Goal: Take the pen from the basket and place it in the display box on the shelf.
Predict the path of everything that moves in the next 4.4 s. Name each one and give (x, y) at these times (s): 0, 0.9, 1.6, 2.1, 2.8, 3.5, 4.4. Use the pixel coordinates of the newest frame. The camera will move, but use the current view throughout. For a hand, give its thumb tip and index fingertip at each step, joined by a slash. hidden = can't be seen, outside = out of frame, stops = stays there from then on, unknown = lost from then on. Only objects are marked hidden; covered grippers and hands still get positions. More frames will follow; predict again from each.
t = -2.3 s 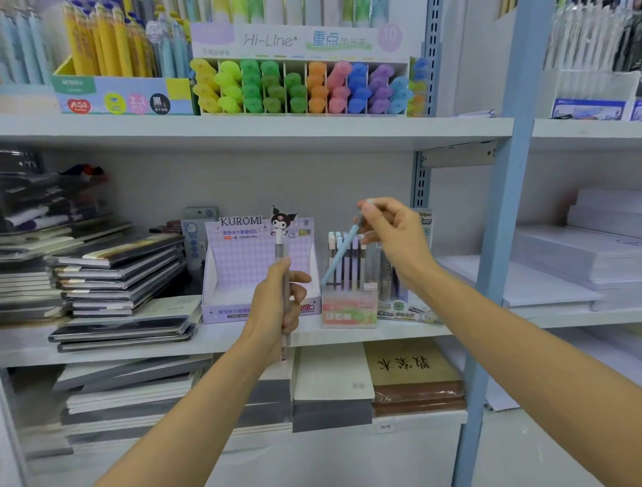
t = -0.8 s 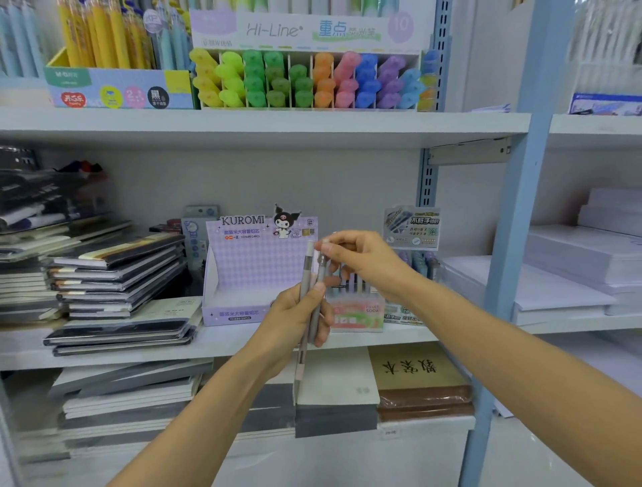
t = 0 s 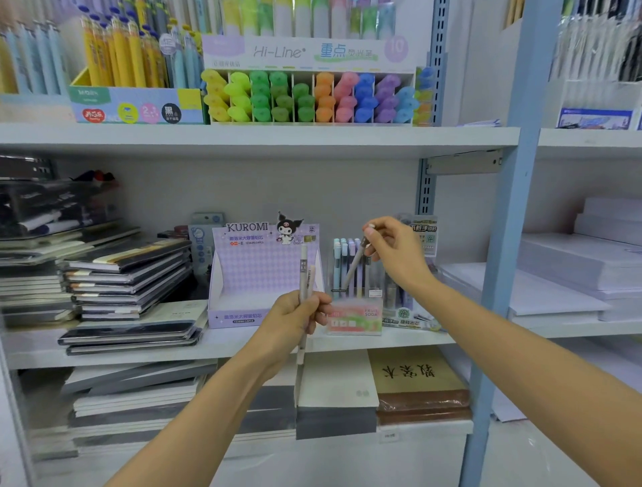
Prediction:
grey pen: (304, 291) (306, 287) (343, 263) (378, 261) (364, 271) (355, 274) hidden
pale pink pen: (309, 301) (313, 301) (308, 297) (318, 279) (326, 281) (335, 281) (352, 293)
left hand: (314, 296)/(330, 303) (320, 294)/(326, 306) (319, 293)/(327, 300) (321, 283)/(334, 281) (326, 289)/(339, 281) (335, 289)/(348, 283) (351, 272)/(356, 271)
right hand: (369, 230)/(365, 231) (348, 247)/(347, 244) (377, 220)/(375, 229) (395, 223)/(395, 228) (364, 243)/(366, 244) (355, 233)/(350, 226) (353, 255)/(343, 244)

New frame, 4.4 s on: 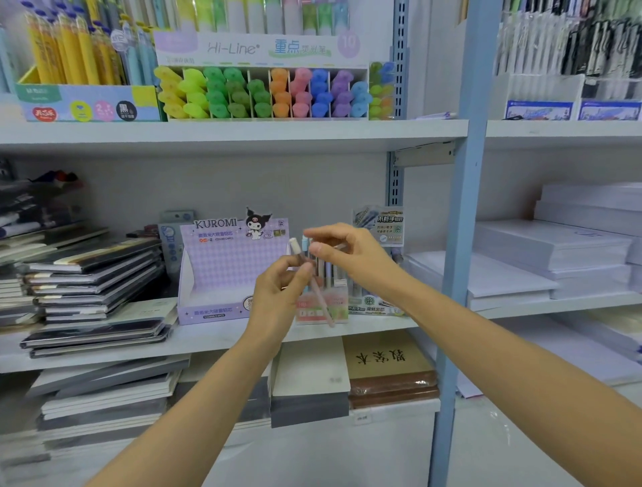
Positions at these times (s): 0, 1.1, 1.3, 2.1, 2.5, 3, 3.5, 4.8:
pale pink pen: (313, 282) (334, 264) (328, 263) hidden hidden hidden hidden (328, 263)
mint green pen: hidden hidden hidden hidden hidden outside outside (329, 450)
left hand: (311, 262)/(316, 261) (321, 315)/(313, 267) (322, 316)/(313, 267) outside outside outside outside (292, 449)/(298, 456)
right hand: (312, 245)/(304, 236) (339, 238)/(335, 238) (327, 242)/(328, 238) outside outside outside outside (352, 433)/(346, 435)

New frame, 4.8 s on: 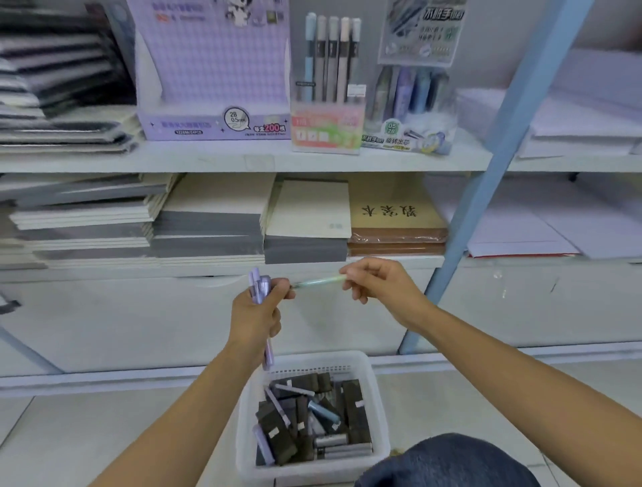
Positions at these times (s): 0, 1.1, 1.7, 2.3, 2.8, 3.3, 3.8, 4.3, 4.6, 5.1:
mint green pen: (319, 281) (366, 35) (362, 35) (359, 39) (352, 46) stops
lavender pen: (263, 319) (273, 169) (273, 143) (265, 144) (279, 130) (283, 117) (345, 20) (322, 47) (312, 52) (308, 62)
lavender pen: hidden hidden hidden (269, 140) (264, 123) (261, 109) (232, 130) (242, 137) (240, 134) (248, 120)
purple lead refill tube: (264, 288) (290, 110) (290, 89) (284, 106) (281, 86) (270, 87) (259, 87) (248, 88) (235, 82) (244, 66)
left hand: (283, 282)/(289, 288) (311, 108)/(325, 126) (303, 80)/(318, 95) (276, 78)/(298, 112) (300, 77)/(296, 100) (289, 48)/(299, 82) (255, 51)/(279, 96) (269, 78)/(262, 108) (261, 76)/(256, 100) (274, 57)/(267, 85)
right hand: (348, 274)/(341, 275) outside/(374, 5) (359, 23)/(358, 36) (354, 31)/(367, 4) (360, 10)/outside (301, 56)/(292, 51) outside (328, 3)/(326, 8) (311, 5)/outside (307, 2)/outside

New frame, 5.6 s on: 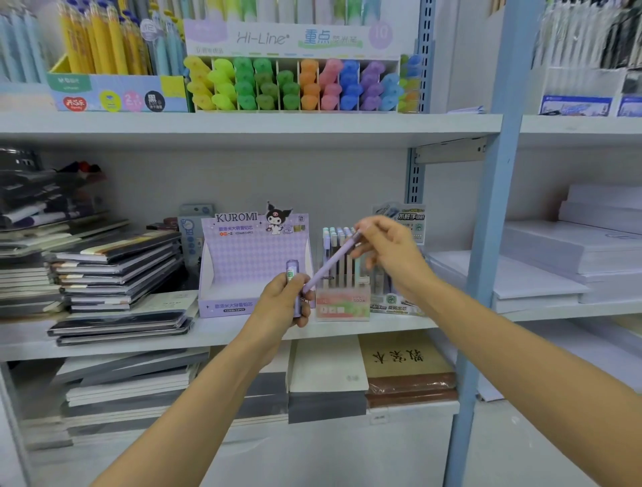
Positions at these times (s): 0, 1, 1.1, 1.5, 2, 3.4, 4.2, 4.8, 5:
purple lead refill tube: (292, 276) (303, 274) (304, 273) (318, 276) (430, 276) (428, 270) stops
left hand: (301, 275)/(312, 283) (305, 280)/(312, 281) (305, 281)/(312, 281) (319, 282)/(325, 285) (397, 318)/(395, 289) (396, 343)/(404, 300) (383, 367)/(394, 339) outside outside
right hand: (360, 227)/(353, 233) (333, 234)/(338, 231) (331, 238)/(338, 238) (331, 249)/(325, 241) (441, 265)/(445, 265) (425, 263)/(430, 255) (419, 322)/(412, 317) outside outside

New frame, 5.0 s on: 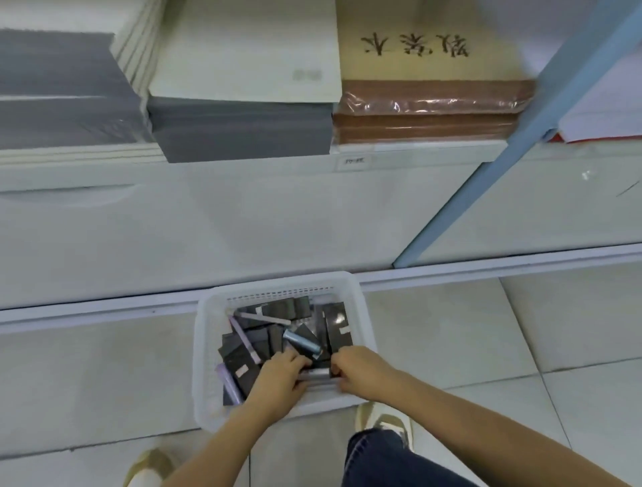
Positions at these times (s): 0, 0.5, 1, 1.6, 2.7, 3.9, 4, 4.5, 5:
blue lead refill tube: (302, 342) (302, 342) (302, 342) (300, 347) (305, 103) hidden hidden hidden hidden
silver lead refill tube: (315, 374) (309, 349) (244, 331) (222, 324) (172, 116) hidden hidden hidden hidden
grey pen: hidden (327, 357) (290, 332) (241, 378) (166, 293) hidden hidden hidden hidden
grey pen: hidden (327, 362) (294, 339) (237, 384) (160, 305) outside outside hidden hidden
left hand: (309, 374)/(314, 352) (303, 356)/(304, 350) (270, 323)/(273, 327) (235, 325)/(239, 330) (245, 127)/(252, 147) unknown
right hand: (341, 379)/(341, 372) (337, 352)/(342, 355) (320, 335)/(321, 348) (294, 336)/(297, 336) (341, 81)/(329, 31) unknown

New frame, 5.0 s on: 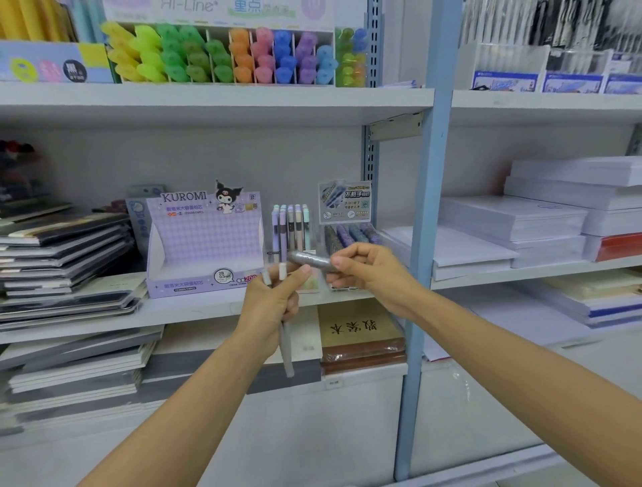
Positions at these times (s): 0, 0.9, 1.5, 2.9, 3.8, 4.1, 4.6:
silver lead refill tube: (313, 261) (383, 242) (378, 245) hidden hidden hidden hidden
grey pen: (283, 276) (316, 294) (313, 309) (306, 218) (289, 233) (289, 235) hidden
grey pen: (281, 326) (311, 332) (305, 324) (247, 315) (247, 285) (249, 282) (279, 239)
left hand: (307, 268)/(305, 268) (324, 285)/(337, 286) (327, 273)/(339, 280) (254, 269)/(271, 278) (252, 267)/(265, 272) (252, 265)/(268, 269) (270, 254)/(280, 249)
right hand: (332, 265)/(330, 262) (391, 224)/(387, 217) (378, 235)/(375, 227) (338, 182)/(334, 185) (289, 209)/(291, 207) (289, 209)/(290, 207) (285, 218)/(281, 220)

